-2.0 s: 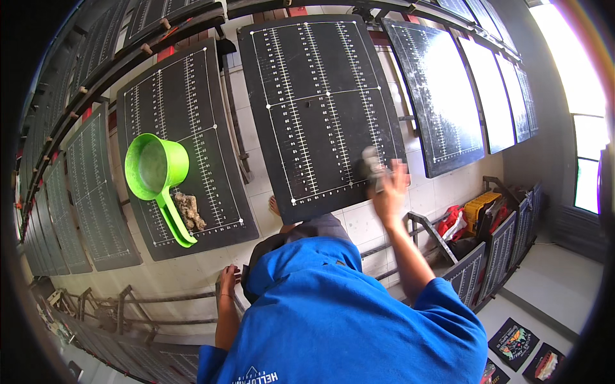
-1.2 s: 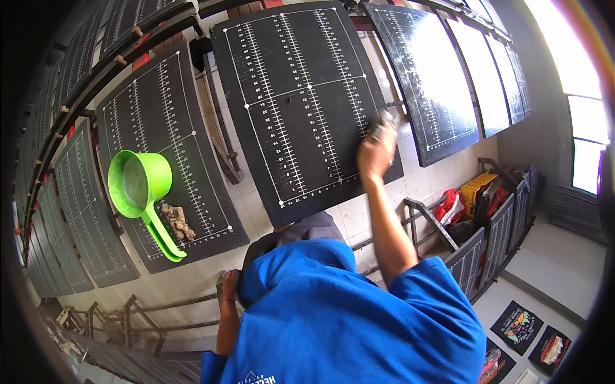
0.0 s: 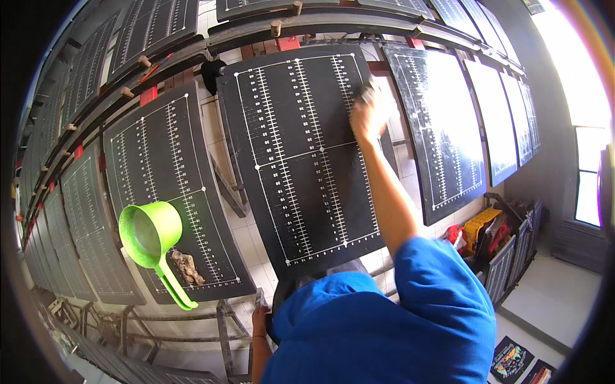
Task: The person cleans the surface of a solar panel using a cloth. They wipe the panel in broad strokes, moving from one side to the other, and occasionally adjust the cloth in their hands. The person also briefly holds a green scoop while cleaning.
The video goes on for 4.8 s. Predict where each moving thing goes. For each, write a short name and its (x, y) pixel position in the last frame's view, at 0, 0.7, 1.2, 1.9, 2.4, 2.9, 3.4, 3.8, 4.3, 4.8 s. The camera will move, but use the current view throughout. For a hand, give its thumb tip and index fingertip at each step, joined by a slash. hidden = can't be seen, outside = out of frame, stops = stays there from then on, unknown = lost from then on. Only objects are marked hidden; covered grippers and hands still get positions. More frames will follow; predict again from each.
grey-beige scrubbing rag: (370, 92) (356, 65) (232, 168) (355, 40) (400, 219) (260, 52) (370, 124) (326, 209) (336, 226) (327, 233)
left hand: (263, 306)/(266, 306) (275, 313)/(279, 313) (275, 306)/(281, 306) (275, 315)/(280, 315) (253, 284)/(258, 286) (272, 315)/(274, 314) (244, 308)/(248, 308) (209, 308)/(217, 312) outside outside
right hand: (357, 103)/(364, 89) (344, 79)/(354, 69) (249, 179)/(239, 156) (345, 53)/(352, 45) (395, 230)/(408, 215) (265, 72)/(268, 49) (366, 146)/(365, 129) (339, 229)/(335, 213) (345, 242)/(340, 228) (343, 247)/(338, 235)

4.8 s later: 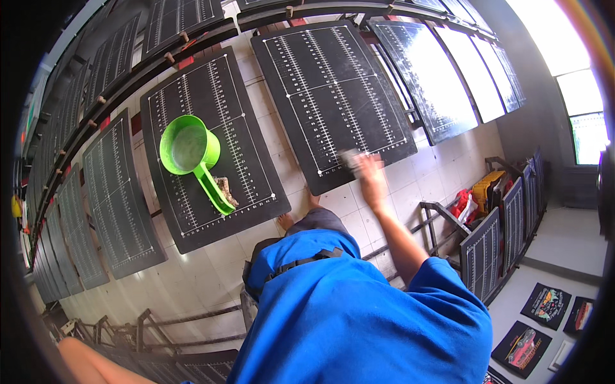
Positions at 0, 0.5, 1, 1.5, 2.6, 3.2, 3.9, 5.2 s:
grey-beige scrubbing rag: (350, 160) (301, 156) (331, 198) (317, 180) hidden hidden hidden hidden
dark blue-grey cloth: hidden hidden hidden hidden (532, 169) (532, 169) (533, 163) (518, 89)
left hand: outside outside outside outside (461, 168)/(456, 166) (524, 154)/(521, 153) (533, 138)/(530, 137) (521, 112)/(520, 113)
right hand: (366, 174)/(360, 158) (313, 164)/(306, 145) (347, 208)/(336, 199) (322, 181)/(316, 179) (452, 185)/(447, 183) (497, 178)/(494, 178) (531, 165)/(532, 165) (517, 90)/(517, 85)

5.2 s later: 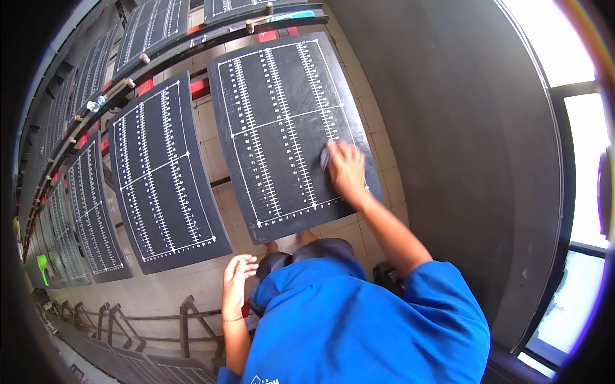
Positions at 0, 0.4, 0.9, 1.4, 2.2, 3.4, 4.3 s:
dark blue-grey cloth: (327, 158) (367, 194) (349, 126) (322, 29) (299, 48) (240, 177) (299, 62)
left hand: (241, 260)/(250, 258) (225, 294)/(231, 296) (233, 277)/(238, 280) (247, 287)/(252, 289) (255, 295)/(260, 298) (260, 292)/(267, 295) (257, 287)/(263, 291)
right hand: (331, 161)/(334, 142) (369, 194)/(373, 177) (351, 130)/(352, 115) (322, 39)/(327, 28) (289, 52)/(285, 47) (264, 167)/(243, 160) (308, 72)/(309, 59)

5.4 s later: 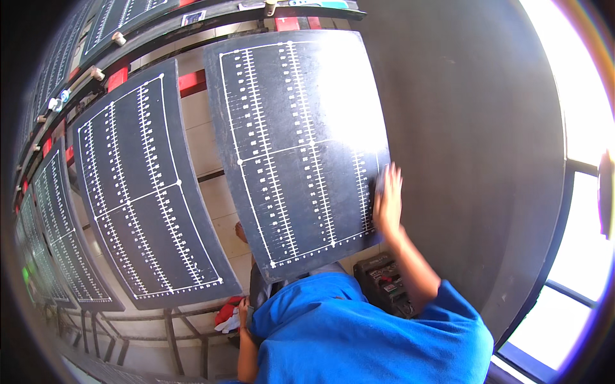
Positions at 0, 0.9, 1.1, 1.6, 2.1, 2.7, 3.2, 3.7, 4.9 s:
dark blue-grey cloth: (381, 184) (341, 232) (320, 223) (268, 261) (246, 249) (281, 274) (214, 50) (427, 235) (425, 250)
left hand: (244, 300)/(249, 302) (197, 293)/(200, 293) (189, 294)/(192, 295) (184, 279)/(188, 279) (188, 292)/(192, 291) (204, 297)/(211, 297) (224, 308)/(230, 307) (223, 298)/(227, 298) (182, 297)/(184, 294)
right hand: (378, 191)/(383, 169) (344, 234)/(339, 223) (330, 237)/(331, 225) (287, 267)/(280, 252) (259, 248)/(251, 229) (289, 278)/(278, 262) (221, 59)/(220, 43) (435, 227)/(437, 226) (424, 231)/(423, 225)

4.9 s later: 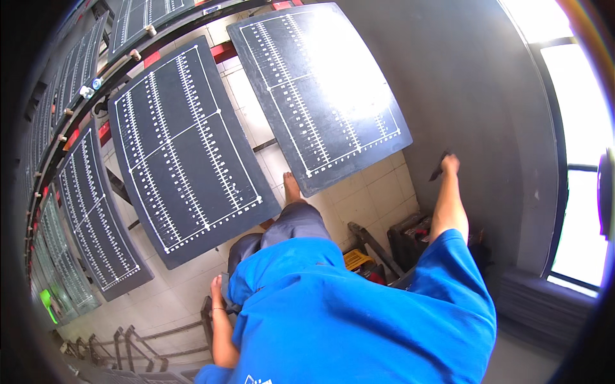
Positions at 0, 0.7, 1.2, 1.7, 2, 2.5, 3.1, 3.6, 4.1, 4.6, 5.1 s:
dark blue-grey cloth: (440, 166) (422, 120) (434, 128) (425, 129) (252, 124) (311, 56) (296, 58) (361, 30) (267, 6) (344, 39) (368, 147)
left hand: (216, 279)/(219, 277) (215, 267)/(220, 265) (230, 266)/(235, 265) (238, 260)/(240, 261) (247, 258)/(249, 259) (270, 285)/(276, 285) (264, 285)/(266, 283) (269, 291)/(276, 288) (253, 283)/(261, 281) (236, 292)/(244, 290) (174, 291)/(180, 290)
right hand: (432, 148)/(429, 145) (416, 133)/(413, 124) (430, 131)/(431, 124) (418, 111)/(414, 107) (279, 112)/(267, 108) (322, 71)/(317, 65) (310, 65)/(308, 55) (359, 31)/(359, 28) (270, 11)/(265, 8) (344, 42)/(350, 36) (367, 152)/(374, 144)

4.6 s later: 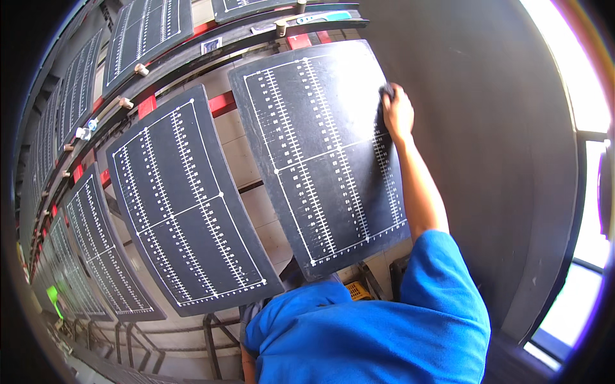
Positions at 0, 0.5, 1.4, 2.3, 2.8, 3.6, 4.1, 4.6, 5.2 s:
dark blue-grey cloth: (386, 92) (389, 224) (354, 242) (258, 284) (247, 286) (119, 138) (171, 272) (170, 239) (149, 121)
left hand: (242, 320)/(249, 318) (184, 305)/(190, 304) (168, 311)/(173, 309) (184, 321)/(191, 320) (179, 310)/(185, 310) (200, 326)/(207, 325) (205, 308)/(214, 309) (205, 309)/(212, 313) (195, 314)/(200, 315)
right hand: (386, 96)/(394, 88) (387, 230)/(395, 223) (339, 244)/(352, 235) (256, 286)/(248, 279) (246, 289)/(236, 280) (121, 141)/(117, 128) (181, 273)/(165, 261) (180, 244)/(164, 229) (154, 134)/(150, 115)

